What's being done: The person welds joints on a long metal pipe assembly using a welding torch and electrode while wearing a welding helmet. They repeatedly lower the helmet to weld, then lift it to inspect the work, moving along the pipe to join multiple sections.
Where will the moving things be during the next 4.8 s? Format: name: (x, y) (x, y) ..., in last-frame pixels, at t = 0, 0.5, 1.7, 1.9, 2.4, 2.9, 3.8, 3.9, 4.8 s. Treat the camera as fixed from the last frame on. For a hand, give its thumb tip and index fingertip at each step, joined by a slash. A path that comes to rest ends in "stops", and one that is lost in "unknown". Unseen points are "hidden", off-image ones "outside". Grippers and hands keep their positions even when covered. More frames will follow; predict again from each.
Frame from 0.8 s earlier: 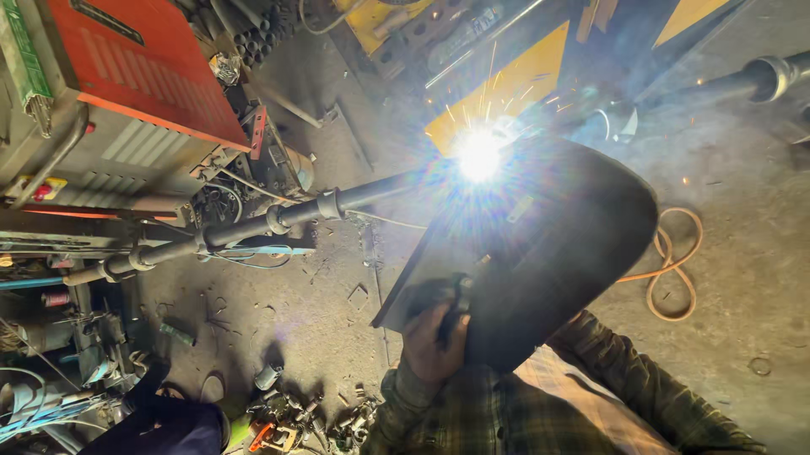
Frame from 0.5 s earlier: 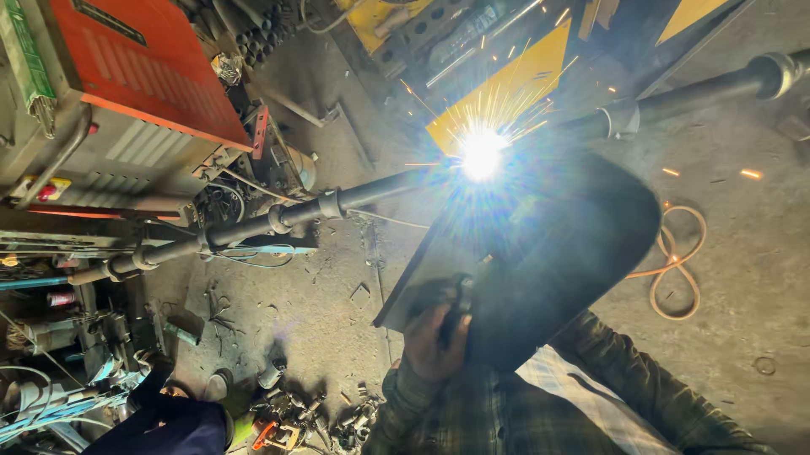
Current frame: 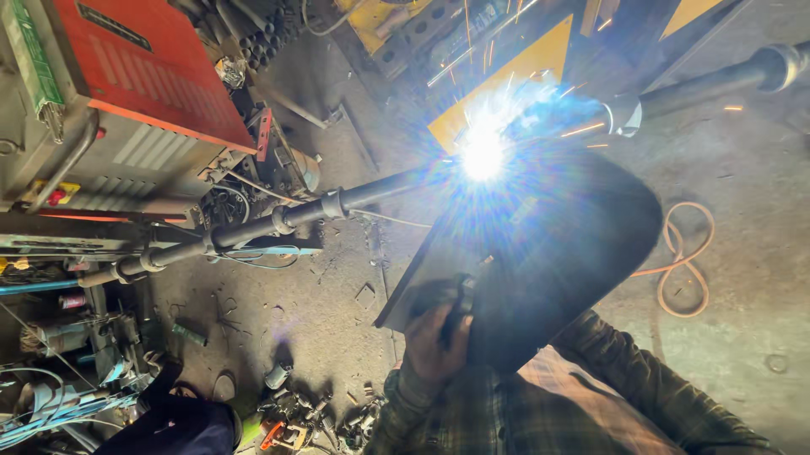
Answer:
dark gray handheld welding shield: (525, 255) (522, 251) (524, 251) (528, 254) (524, 251) (378, 290) outside outside (230, 428)
welding electrode holder with cable: hidden hidden hidden hidden hidden (577, 243) (331, 300) (333, 304) (381, 307)
left hand: (467, 319)/(454, 301) (466, 315)/(453, 298) (467, 317)/(455, 302) (468, 320)/(458, 305) (465, 318)/(453, 303) (394, 351)/(388, 346) outside outside outside/(283, 453)
right hand: (510, 300)/(497, 282) (520, 306)/(506, 288) (519, 301)/(509, 281) (517, 299)/(508, 279) (522, 300)/(514, 279) (555, 284)/(555, 260) (349, 363)/(334, 331) (348, 367)/(337, 334) (387, 347)/(395, 316)

